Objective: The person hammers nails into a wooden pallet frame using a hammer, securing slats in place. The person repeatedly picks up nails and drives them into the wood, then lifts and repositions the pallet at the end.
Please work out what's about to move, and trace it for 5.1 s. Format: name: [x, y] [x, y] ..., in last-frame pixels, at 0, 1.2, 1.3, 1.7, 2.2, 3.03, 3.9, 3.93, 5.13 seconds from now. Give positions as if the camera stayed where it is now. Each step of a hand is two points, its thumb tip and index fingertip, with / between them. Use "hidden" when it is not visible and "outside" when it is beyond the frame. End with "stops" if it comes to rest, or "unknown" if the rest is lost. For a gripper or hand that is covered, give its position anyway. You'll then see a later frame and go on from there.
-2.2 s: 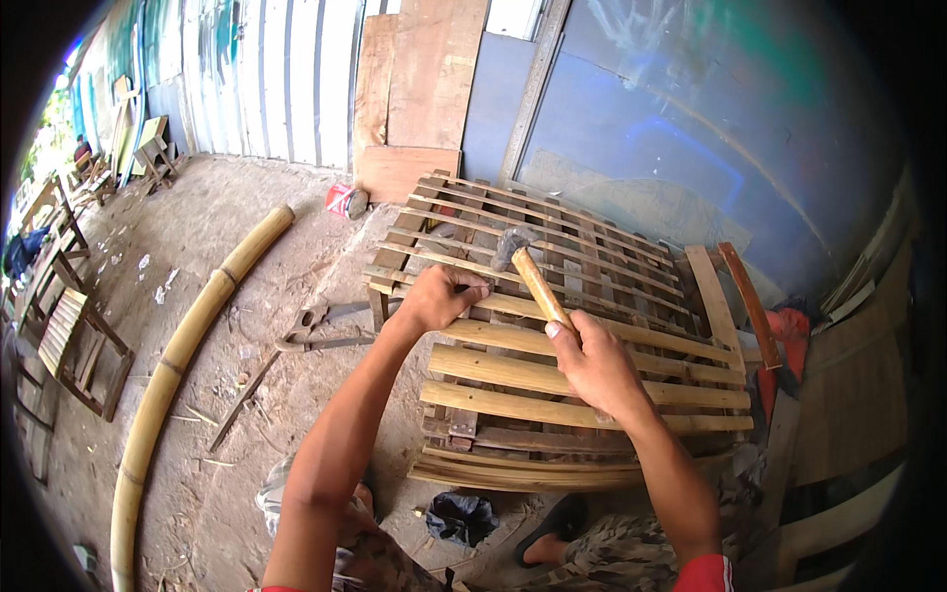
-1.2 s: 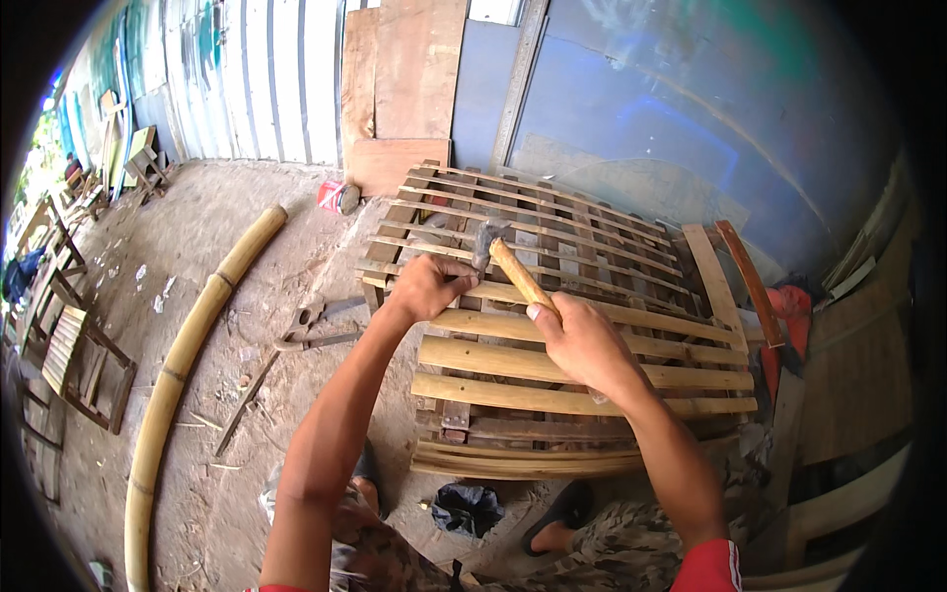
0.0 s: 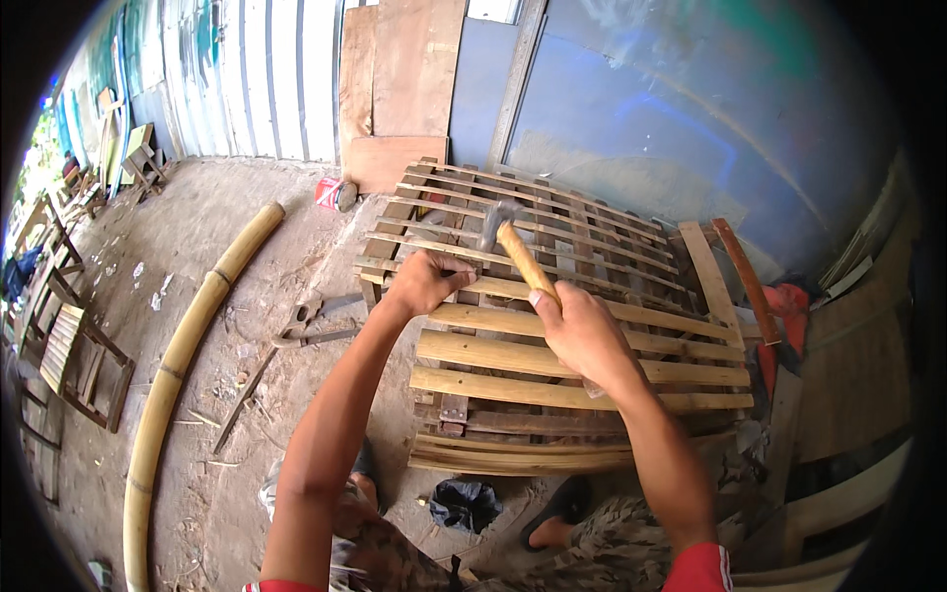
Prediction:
claw hammer with wooden handle: [528, 266] [517, 270] [529, 235] [543, 230] [549, 208] [555, 207] [513, 284] [513, 294] [521, 263]
left hand: [473, 280]/[467, 272] [452, 266]/[447, 281] [453, 265]/[448, 280] [450, 265]/[446, 278] [451, 262]/[450, 276] [449, 263]/[447, 274] [454, 268]/[449, 278] [451, 268]/[446, 278] [447, 263]/[440, 273]
right hand: [534, 293]/[552, 312] [532, 292]/[547, 308] [539, 272]/[553, 293] [549, 269]/[563, 293] [544, 260]/[555, 283] [549, 255]/[561, 283] [527, 296]/[540, 324] [520, 308]/[536, 336] [533, 289]/[549, 316]

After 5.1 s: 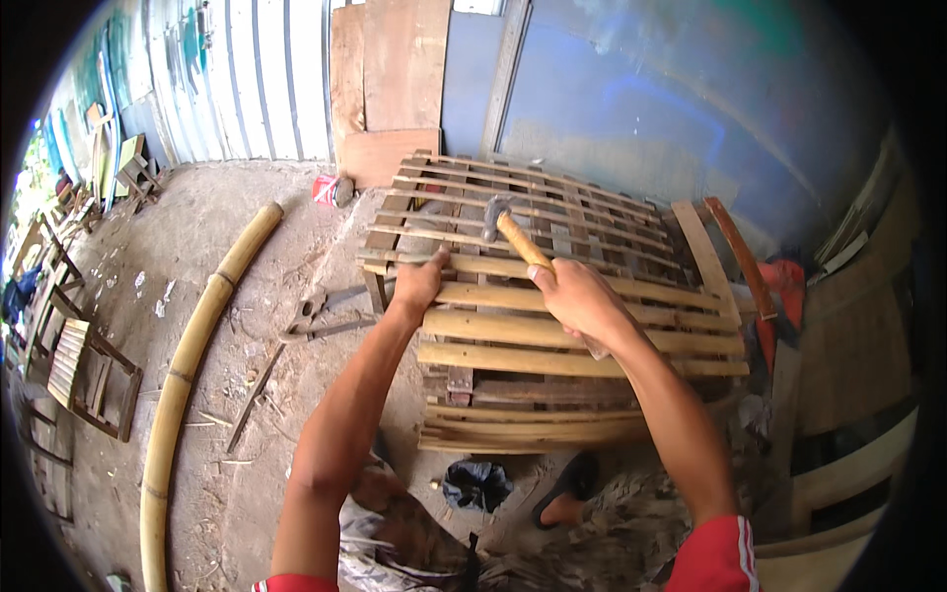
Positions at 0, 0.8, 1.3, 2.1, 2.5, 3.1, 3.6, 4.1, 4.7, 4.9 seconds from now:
claw hammer with wooden handle: [527, 247] [536, 217] [529, 233] [519, 264] [499, 249] [525, 262] [532, 218] [514, 254] [494, 251] [515, 267]
left hand: [457, 251]/[450, 261] [450, 244]/[439, 254] [453, 248]/[423, 254] [450, 247]/[428, 255] [431, 250]/[411, 253] [443, 247]/[428, 254] [439, 249]/[419, 253] [437, 245]/[421, 254] [429, 250]/[419, 256] [445, 247]/[440, 252]
right hand: [539, 270]/[555, 295] [539, 245]/[551, 274] [532, 272]/[548, 295] [532, 287]/[550, 309] [514, 269]/[536, 296] [528, 275]/[544, 300] [526, 260]/[539, 282] [524, 270]/[544, 291] [504, 275]/[521, 300] [522, 288]/[537, 311]

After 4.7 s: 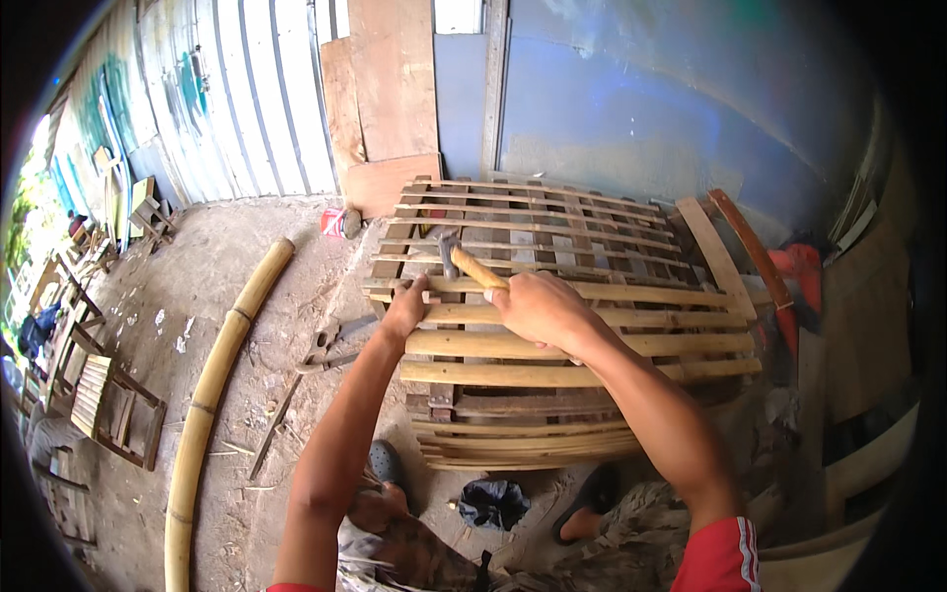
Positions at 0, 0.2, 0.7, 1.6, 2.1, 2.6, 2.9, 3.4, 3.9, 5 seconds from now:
claw hammer with wooden handle: [479, 272] [503, 286] [512, 261] [542, 401] [552, 461] [560, 493] [574, 485] [688, 467] [754, 405] [774, 350]
wooden crate frame with bamboo slats and plywood panel: [555, 370] [555, 370] [555, 370] [555, 370] [555, 370] [555, 370] [555, 370] [584, 368] [581, 371] [536, 338]
left hand: [425, 276]/[419, 283] [439, 272]/[438, 277] [427, 271]/[440, 284] [472, 318]/[457, 281] [486, 415]/[452, 353] [554, 424]/[544, 386] [648, 378]/[640, 353] [640, 356]/[608, 330] [634, 361]/[586, 338] [432, 319]/[419, 312]
right hand: [490, 295]/[512, 317] [510, 306]/[529, 327] [517, 308]/[537, 326] [556, 436]/[568, 446] [572, 493]/[591, 492] [580, 518]/[596, 507] [587, 510]/[603, 501] [697, 488]/[688, 503] [748, 399]/[743, 411] [749, 362]/[734, 363]

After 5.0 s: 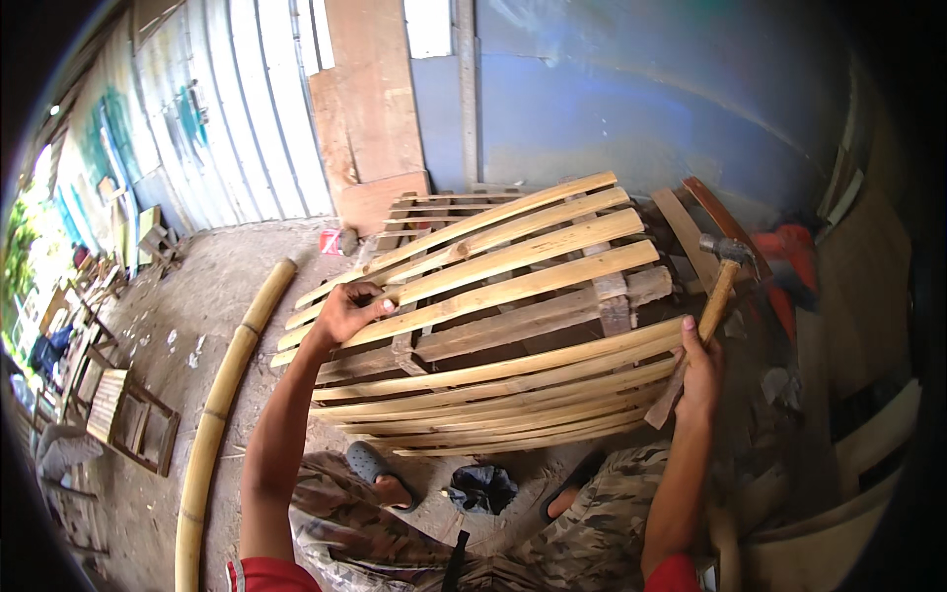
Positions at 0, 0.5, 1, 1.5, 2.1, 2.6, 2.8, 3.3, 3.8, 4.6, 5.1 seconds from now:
claw hammer with wooden handle: [715, 306] [497, 224] [458, 190] [458, 275] [408, 268] [405, 274] [407, 283] [454, 339] [516, 466] [525, 450] [525, 450]
wooden crate frame with bamboo slats and plywood panel: [496, 326] [411, 316] [370, 312] [325, 324] [311, 345] [314, 344] [304, 345] [313, 345] [320, 339] [319, 383] [315, 361]
left hand: [393, 307]/[386, 304] [351, 333]/[331, 303] [232, 295]/[224, 294] [192, 328]/[196, 328] [208, 355]/[206, 366] [266, 377]/[256, 380] [255, 386]/[250, 377] [280, 367]/[258, 370] [260, 365]/[259, 367] [258, 421]/[266, 420] [216, 297]/[191, 283]
right hand: [687, 319]/[677, 324] [473, 241]/[491, 266] [454, 222]/[475, 236] [461, 281]/[461, 287] [418, 264]/[406, 273] [411, 272]/[401, 282] [411, 289]/[402, 293] [461, 349]/[464, 358] [529, 482]/[535, 473] [507, 452]/[519, 448] [388, 343]/[412, 358]

